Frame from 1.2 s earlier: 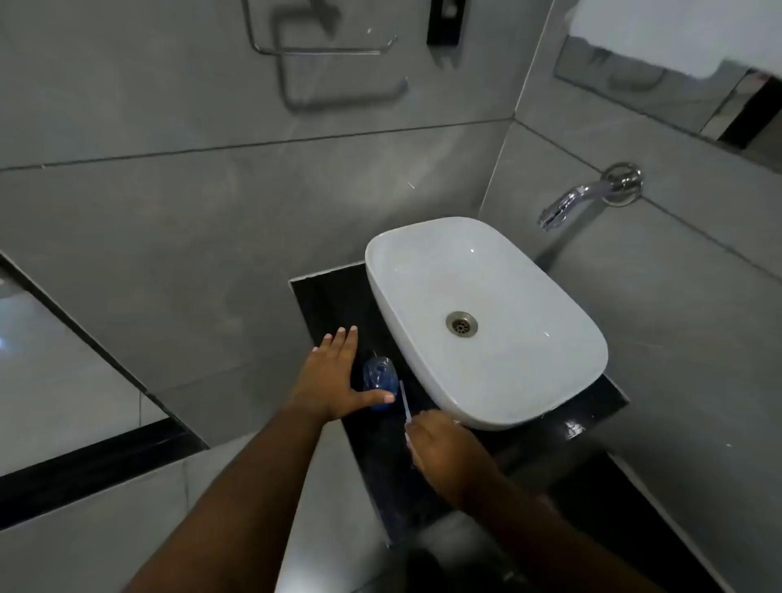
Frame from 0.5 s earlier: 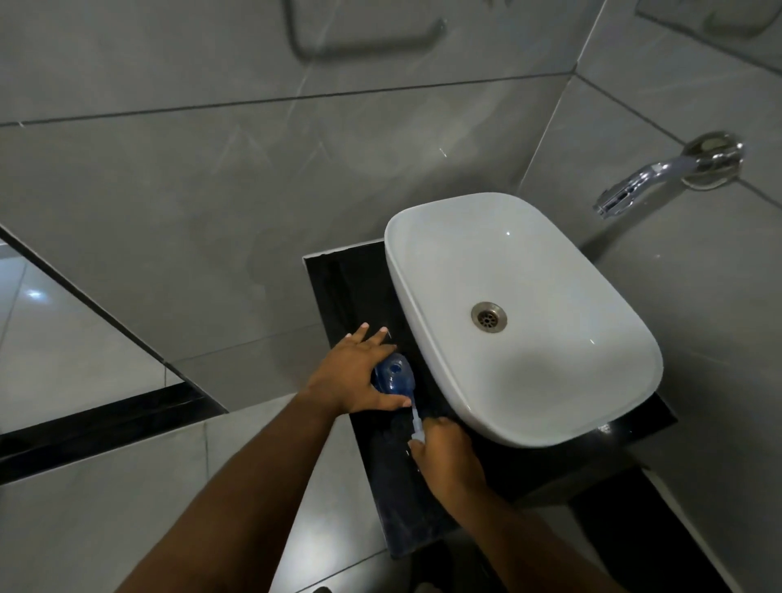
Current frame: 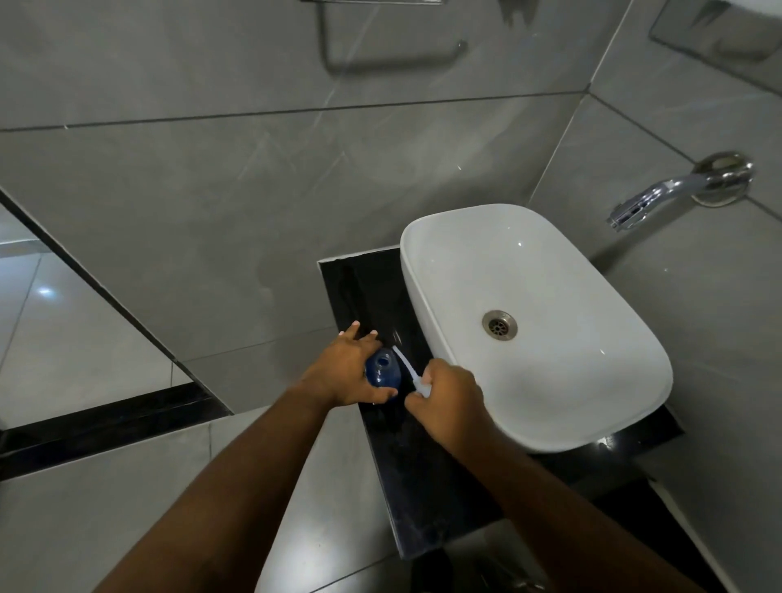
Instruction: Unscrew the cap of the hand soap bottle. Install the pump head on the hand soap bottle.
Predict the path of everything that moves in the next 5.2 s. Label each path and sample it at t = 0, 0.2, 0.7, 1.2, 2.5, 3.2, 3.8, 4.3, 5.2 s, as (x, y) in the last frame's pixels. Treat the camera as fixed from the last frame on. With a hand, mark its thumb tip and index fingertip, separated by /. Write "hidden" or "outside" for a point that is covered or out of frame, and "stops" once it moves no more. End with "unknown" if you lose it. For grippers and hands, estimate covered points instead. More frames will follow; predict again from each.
white pump head with tube: (418, 381) (429, 352) (411, 331) (381, 348) (386, 355) stops
left hand: (395, 391)/(379, 337) (400, 398)/(383, 318) (402, 396)/(391, 319) (402, 398)/(390, 323) (403, 393)/(390, 319) stops
right hand: (410, 394)/(425, 389) (428, 356)/(433, 353) (402, 335)/(403, 325) (376, 347)/(381, 338) (380, 374)/(380, 345) (380, 372)/(383, 351) (382, 371)/(382, 348) (376, 369)/(382, 356) (379, 368)/(380, 348)

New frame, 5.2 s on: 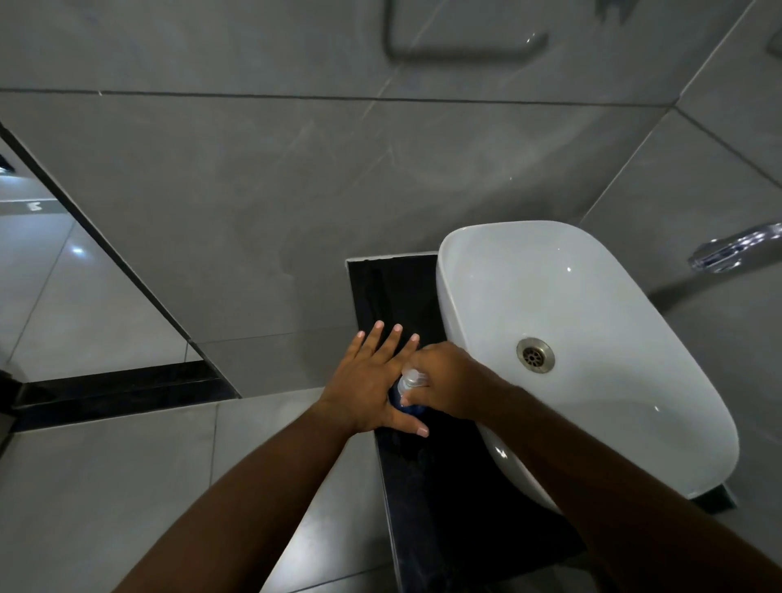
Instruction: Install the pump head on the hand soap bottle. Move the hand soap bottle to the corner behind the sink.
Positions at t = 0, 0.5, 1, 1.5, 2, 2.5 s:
blue hand soap bottle: (406, 401) (406, 399) (410, 399) (408, 400) (404, 398) (378, 286)
white pump head with tube: (412, 381) (411, 380) (411, 372) (405, 382) (407, 380) (383, 271)
left hand: (428, 429)/(417, 333) (431, 431)/(415, 333) (429, 426)/(415, 333) (427, 426)/(415, 332) (422, 420)/(403, 370) (389, 304)/(374, 269)
right hand: (402, 392)/(405, 368) (401, 398)/(403, 373) (397, 382)/(431, 382) (410, 380)/(405, 351) (419, 395)/(416, 387) (394, 286)/(393, 277)

